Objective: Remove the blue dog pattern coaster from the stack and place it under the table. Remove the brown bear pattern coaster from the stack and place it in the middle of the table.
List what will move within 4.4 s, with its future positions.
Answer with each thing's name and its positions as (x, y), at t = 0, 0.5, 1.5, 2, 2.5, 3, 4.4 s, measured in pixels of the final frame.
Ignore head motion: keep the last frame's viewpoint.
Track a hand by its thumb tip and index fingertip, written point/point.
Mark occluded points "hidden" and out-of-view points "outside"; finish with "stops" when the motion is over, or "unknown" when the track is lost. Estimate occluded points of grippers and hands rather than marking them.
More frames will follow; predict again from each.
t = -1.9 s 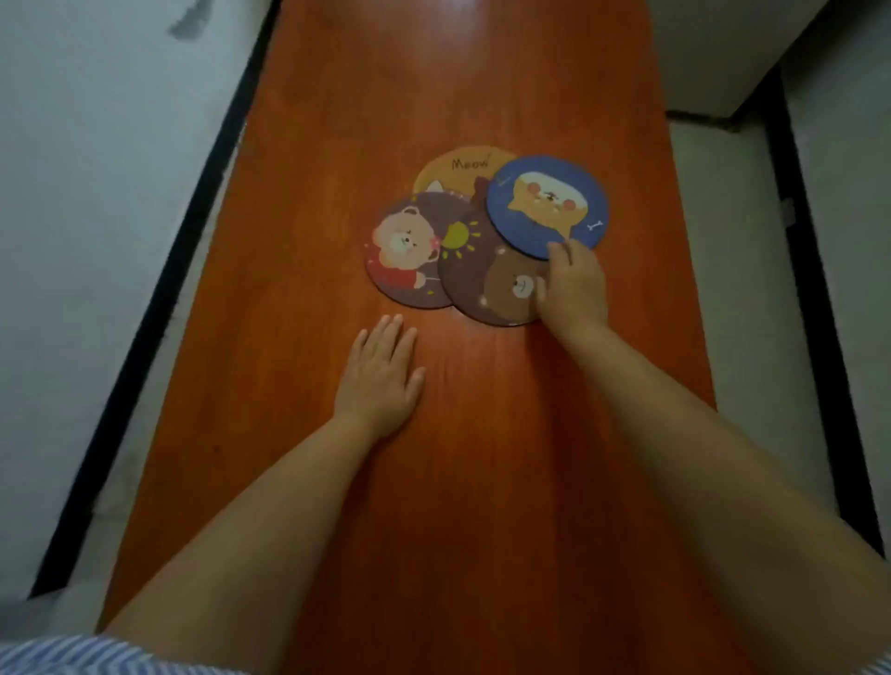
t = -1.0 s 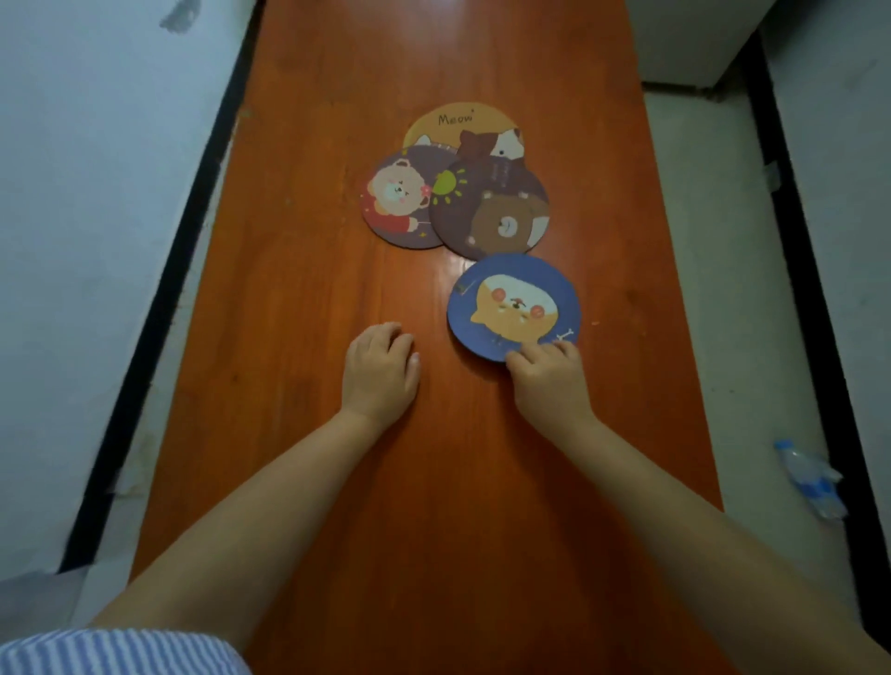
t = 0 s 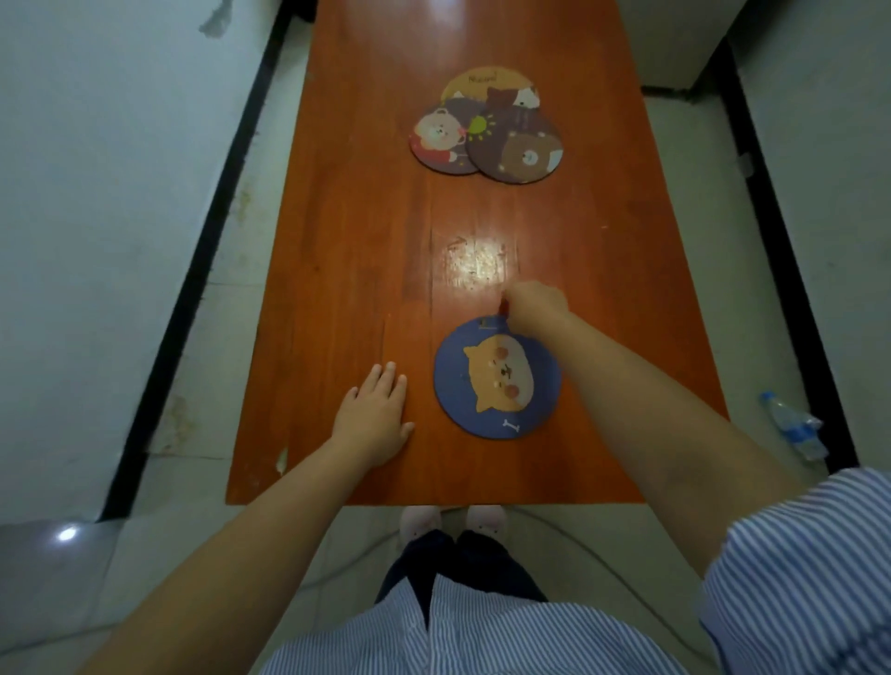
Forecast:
blue dog coaster: (497, 377) (497, 394) (513, 402) stops
brown bear coaster: (515, 145) (515, 145) (515, 145) (515, 145) (515, 145) (515, 145) (369, 166)
left hand: (413, 418)/(401, 367) (448, 405)/(435, 393) (349, 398)/(338, 377) (140, 320)/(153, 307) (193, 171)/(207, 171) (301, 72)/(310, 78) (400, 141)/(432, 140)
right hand: (516, 312)/(514, 318) (551, 411)/(555, 418) (426, 387)/(440, 381) (258, 326)/(282, 316) (314, 206)/(331, 212) (415, 129)/(425, 141) (378, 197)/(365, 173)

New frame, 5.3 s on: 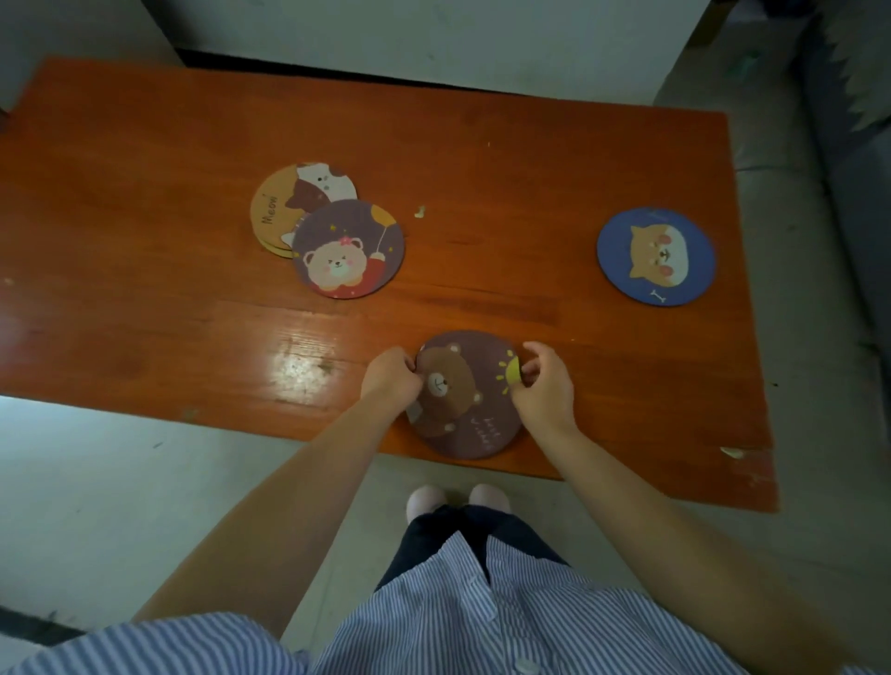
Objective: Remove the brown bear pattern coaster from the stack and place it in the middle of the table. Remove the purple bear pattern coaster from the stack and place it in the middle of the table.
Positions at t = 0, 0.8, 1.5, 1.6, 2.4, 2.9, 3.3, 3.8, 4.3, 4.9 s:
brown bear coaster: (465, 394) (474, 367) stops
purple coaster with pink bear and balloon: (348, 249) (348, 249) (348, 249) (347, 248) (204, 328) (215, 343) (207, 338) (208, 335) (200, 333) (199, 330)
left hand: (422, 376)/(417, 375) (420, 390)/(419, 395) (236, 339)/(228, 330) (216, 331)/(201, 312) (150, 316)/(156, 312) (163, 321)/(168, 318) (155, 316)/(154, 317) (155, 307)/(159, 306) (143, 303)/(147, 293) (172, 300)/(167, 282)
right hand: (513, 372)/(525, 344) (524, 368)/(531, 346) (347, 309)/(361, 286) (324, 296)/(343, 270) (171, 367)/(183, 369) (260, 323)/(274, 321) (254, 312)/(263, 315) (259, 314)/(273, 318) (263, 323)/(259, 333) (266, 257)/(288, 249)

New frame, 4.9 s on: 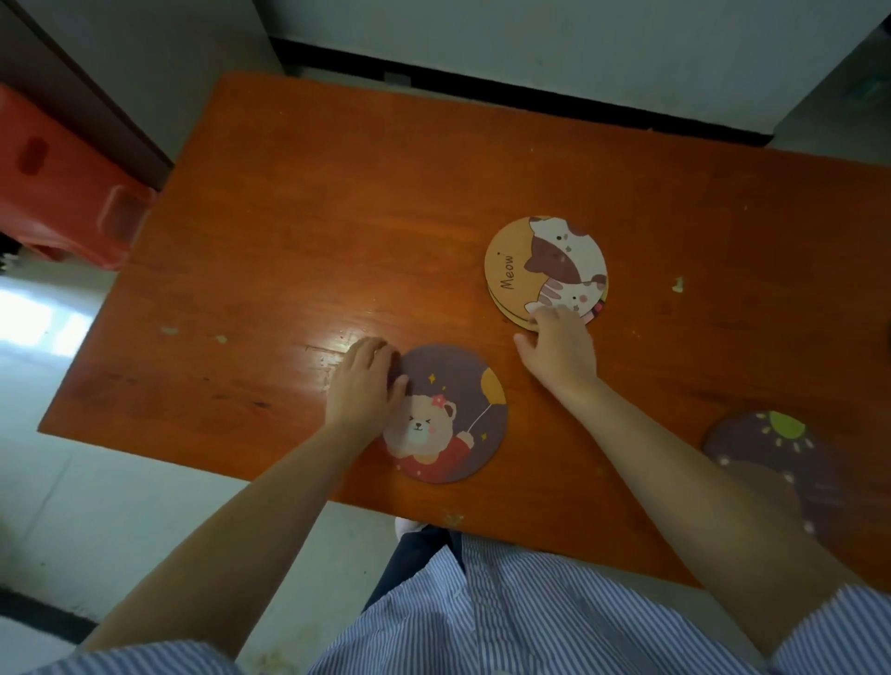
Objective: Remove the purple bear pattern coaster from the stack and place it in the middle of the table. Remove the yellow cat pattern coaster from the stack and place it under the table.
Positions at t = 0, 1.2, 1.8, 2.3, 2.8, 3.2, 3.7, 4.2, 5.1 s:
yellow cat Meow coaster: (546, 270) (262, 336) (256, 329) (216, 273) (202, 245) (212, 240) (228, 238) (226, 241) (234, 233)
left hand: (400, 371)/(385, 345) (108, 408)/(117, 374) (91, 300)/(122, 302) (202, 203)/(234, 184) (208, 196)/(264, 176) (219, 198)/(241, 188) (259, 184)/(261, 196) (263, 204)/(275, 207) (273, 189)/(282, 195)
right hand: (516, 331)/(531, 320) (227, 350)/(232, 338) (219, 343)/(238, 330) (208, 239)/(225, 244) (223, 217)/(234, 213) (227, 268)/(243, 286) (236, 286)/(233, 295) (230, 295)/(216, 291) (227, 285)/(233, 291)

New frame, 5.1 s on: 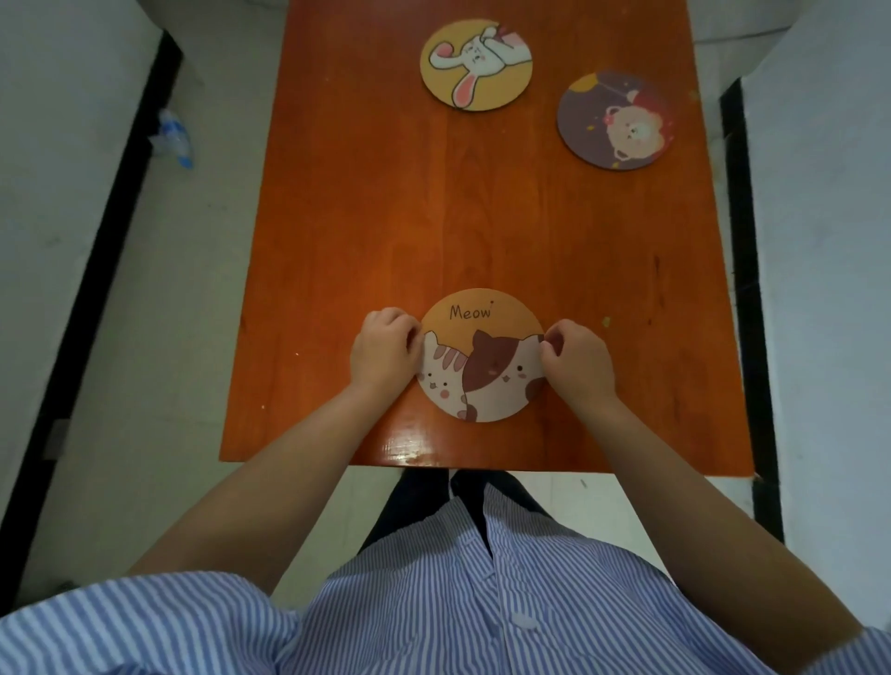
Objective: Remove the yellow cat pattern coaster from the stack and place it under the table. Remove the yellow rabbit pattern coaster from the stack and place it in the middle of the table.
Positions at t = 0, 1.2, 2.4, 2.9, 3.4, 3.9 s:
yellow rabbit coaster: (476, 65) (476, 65) (478, 64) outside (364, 28) (376, 35)
left hand: (416, 328)/(414, 327) (270, 193)/(280, 185) outside outside outside outside/(418, 9)
right hand: (547, 338)/(546, 340) (330, 221)/(338, 248) (431, 64)/(457, 62) (358, 5)/(363, 12) (393, 34)/(404, 39) (380, 59)/(388, 67)

